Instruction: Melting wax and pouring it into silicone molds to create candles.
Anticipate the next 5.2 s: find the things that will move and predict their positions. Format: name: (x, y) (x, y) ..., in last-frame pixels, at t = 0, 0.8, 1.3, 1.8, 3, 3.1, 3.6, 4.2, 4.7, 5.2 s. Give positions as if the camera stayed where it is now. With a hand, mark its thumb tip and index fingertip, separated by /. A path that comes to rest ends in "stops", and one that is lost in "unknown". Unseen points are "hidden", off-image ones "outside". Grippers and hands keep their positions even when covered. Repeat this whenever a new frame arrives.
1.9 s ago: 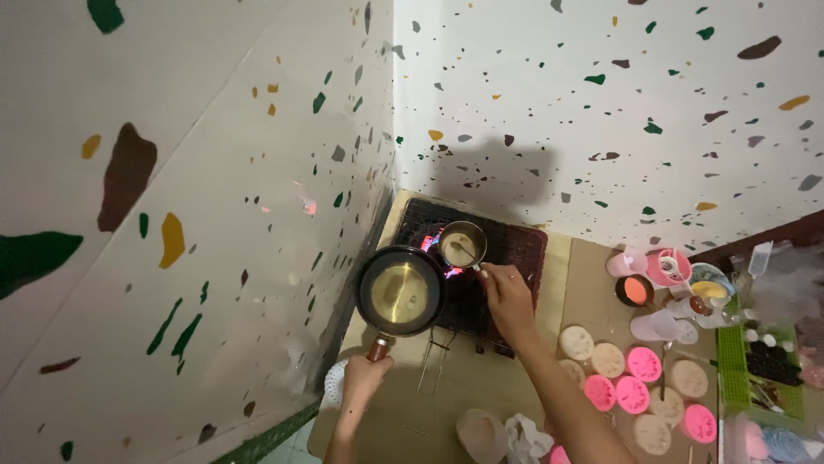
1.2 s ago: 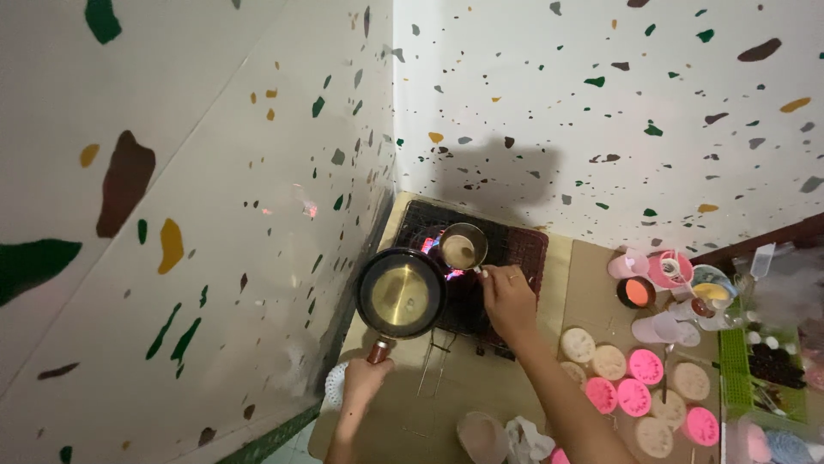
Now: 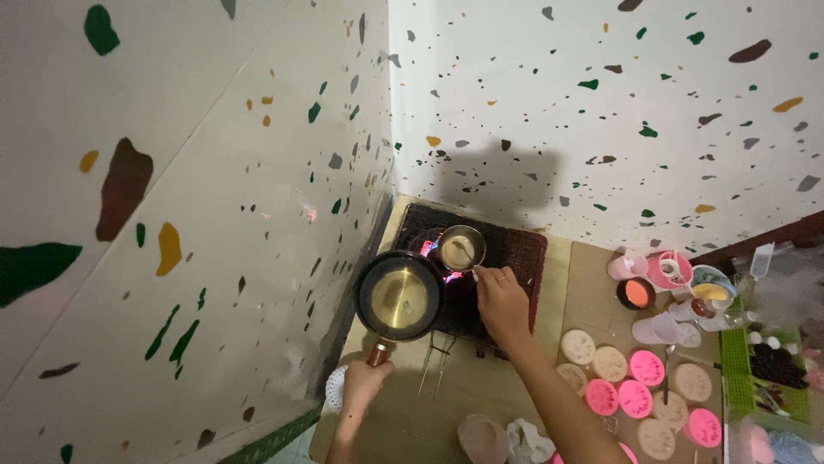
long metal spoon: (469, 260) (469, 263) (474, 263) (474, 261) (452, 290) (439, 300) (434, 305) (473, 272) (490, 258) (441, 292)
right hand: (479, 277)/(477, 268) (479, 277)/(478, 270) (486, 278)/(484, 270) (483, 276)/(481, 268) (484, 301)/(476, 296) (475, 307)/(466, 304) (475, 306)/(464, 306) (520, 280)/(506, 278) (511, 276)/(506, 268) (478, 294)/(469, 293)

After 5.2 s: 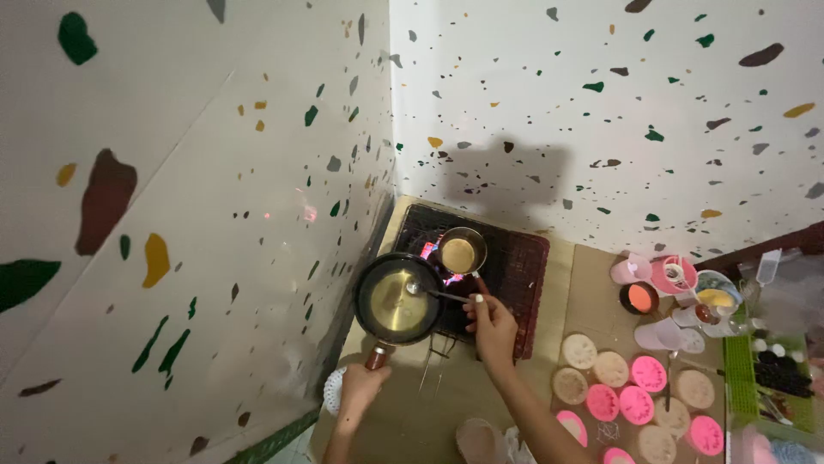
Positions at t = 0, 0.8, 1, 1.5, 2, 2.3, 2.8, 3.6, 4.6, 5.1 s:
long metal spoon: (443, 295) (467, 279) (490, 262) (469, 266) (470, 264) (468, 266) (449, 287) (452, 303) (480, 274) (444, 304)
right hand: (480, 298)/(471, 297) (514, 282)/(503, 283) (531, 269)/(520, 270) (488, 284)/(487, 275) (481, 283)/(481, 273) (482, 282)/(481, 275) (481, 296)/(475, 290) (498, 306)/(487, 306) (502, 300)/(496, 290) (483, 311)/(473, 308)

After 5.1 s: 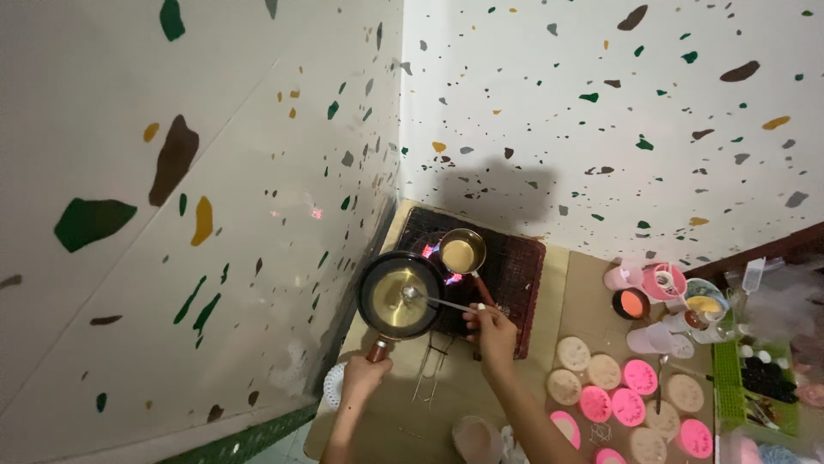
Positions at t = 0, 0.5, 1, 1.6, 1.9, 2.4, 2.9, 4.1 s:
black frying pan with wooden handle: (399, 295) (400, 297) (399, 296) (400, 293) (399, 294) (398, 295) (400, 293) (429, 285)
small metal pot with wooden handle: (462, 253) (462, 253) (462, 253) (462, 253) (462, 253) (462, 253) (462, 253) (636, 253)
long metal spoon: (443, 303) (478, 272) (484, 263) (412, 321) (419, 303) stops
left hand: (388, 363)/(380, 370) (389, 365)/(381, 371) (389, 365)/(379, 368) (388, 363)/(380, 367) (387, 362)/(379, 366) (385, 362)/(376, 368) (387, 361)/(378, 369) (409, 346)/(401, 352)
right hand: (482, 308)/(472, 306) (520, 281)/(509, 280) (504, 289)/(502, 278) (450, 365)/(446, 345) (501, 369)/(508, 368) (492, 358)/(502, 372) (502, 336)/(501, 353) (724, 318)/(714, 334)

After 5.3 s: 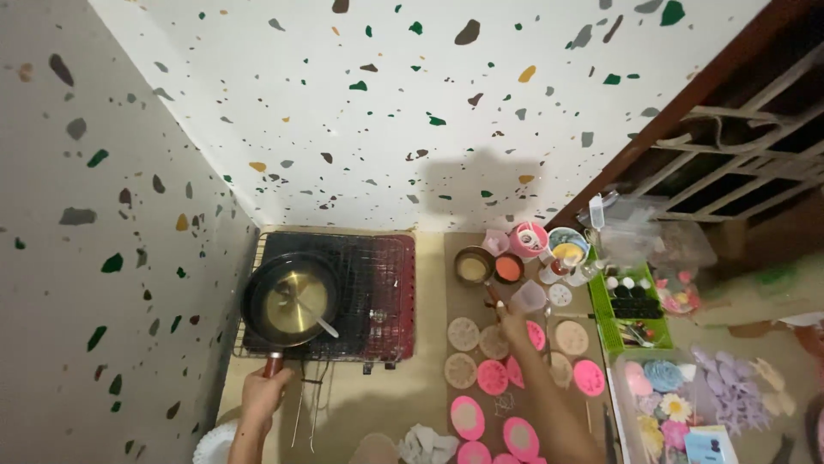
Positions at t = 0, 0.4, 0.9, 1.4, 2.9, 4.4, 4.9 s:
black frying pan with wooden handle: (291, 299) (292, 296) (293, 294) (292, 296) (326, 287) (424, 270) (418, 271)
small metal pot with wooden handle: (474, 266) (468, 259) (469, 233) (465, 259) stops
long metal spoon: (313, 314) (313, 314) (313, 314) (313, 314) (368, 270) (478, 272) (503, 253)
left hand: (290, 372)/(285, 379) (293, 369)/(289, 372) (295, 367)/(291, 372) (294, 369)/(287, 374) (319, 361)/(316, 367) (424, 335)/(419, 343) (419, 336)/(415, 341)
right hand: (498, 301)/(497, 309) (490, 295)/(493, 303) (500, 275)/(495, 281) (492, 293)/(489, 304) (367, 275)/(366, 268) (531, 261)/(521, 266) (549, 241)/(540, 247)

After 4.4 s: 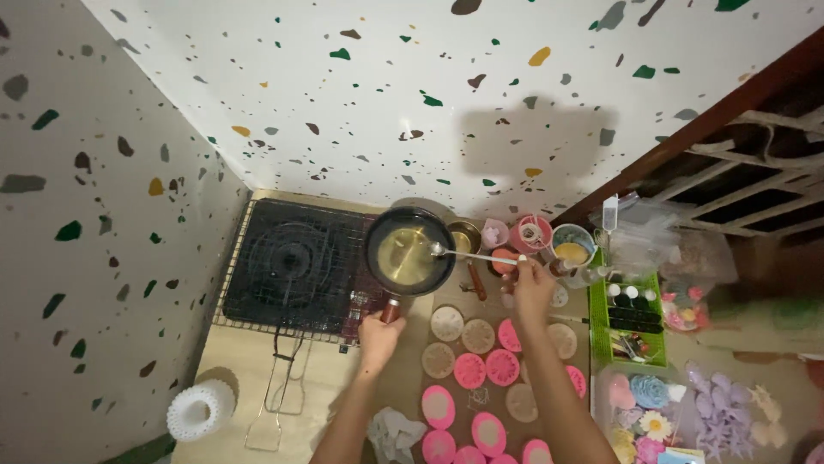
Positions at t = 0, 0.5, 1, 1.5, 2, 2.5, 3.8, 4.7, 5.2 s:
long metal spoon: (474, 256) (505, 236) (487, 242) (466, 246) (472, 245) (510, 234) (458, 239) (508, 229) (488, 241)
left hand: (401, 320)/(395, 326) (396, 320)/(392, 324) (399, 317)/(395, 324) (407, 315)/(401, 323) (411, 311)/(407, 319) (410, 309)/(403, 318) (413, 307)/(407, 316) (405, 305)/(401, 313) (407, 303)/(402, 311)
right hand: (523, 257)/(513, 261) (549, 236)/(538, 241) (517, 252)/(511, 243) (513, 248)/(502, 245) (521, 242)/(509, 245) (558, 234)/(549, 238) (504, 235)/(494, 238) (552, 227)/(543, 234) (520, 245)/(513, 240)

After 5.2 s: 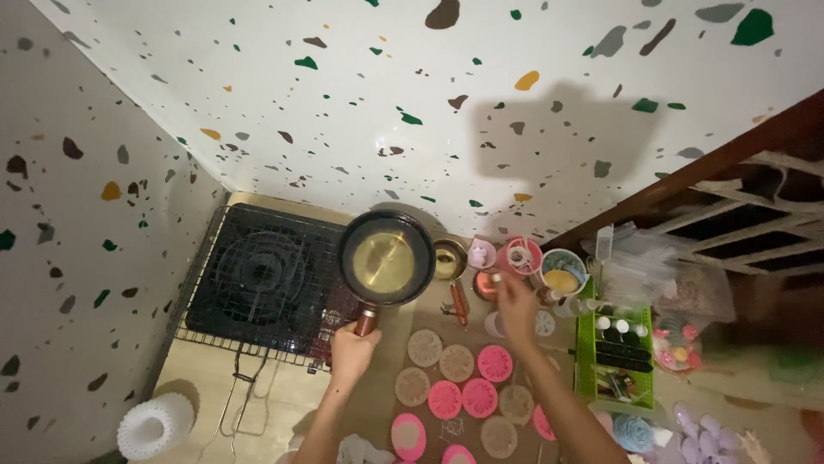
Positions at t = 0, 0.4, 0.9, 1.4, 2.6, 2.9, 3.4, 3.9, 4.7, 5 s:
long metal spoon: (471, 267) (452, 264) (451, 272) (492, 259) (449, 258) (439, 266) (471, 261) (493, 263) (456, 275) (455, 274)
right hand: (501, 278)/(495, 272) (502, 268)/(492, 268) (501, 270)/(490, 275) (540, 261)/(530, 267) (491, 273)/(482, 266) (488, 272)/(477, 269) (526, 269)/(513, 270) (532, 270)/(522, 274) (461, 295)/(461, 282) (459, 294)/(460, 284)

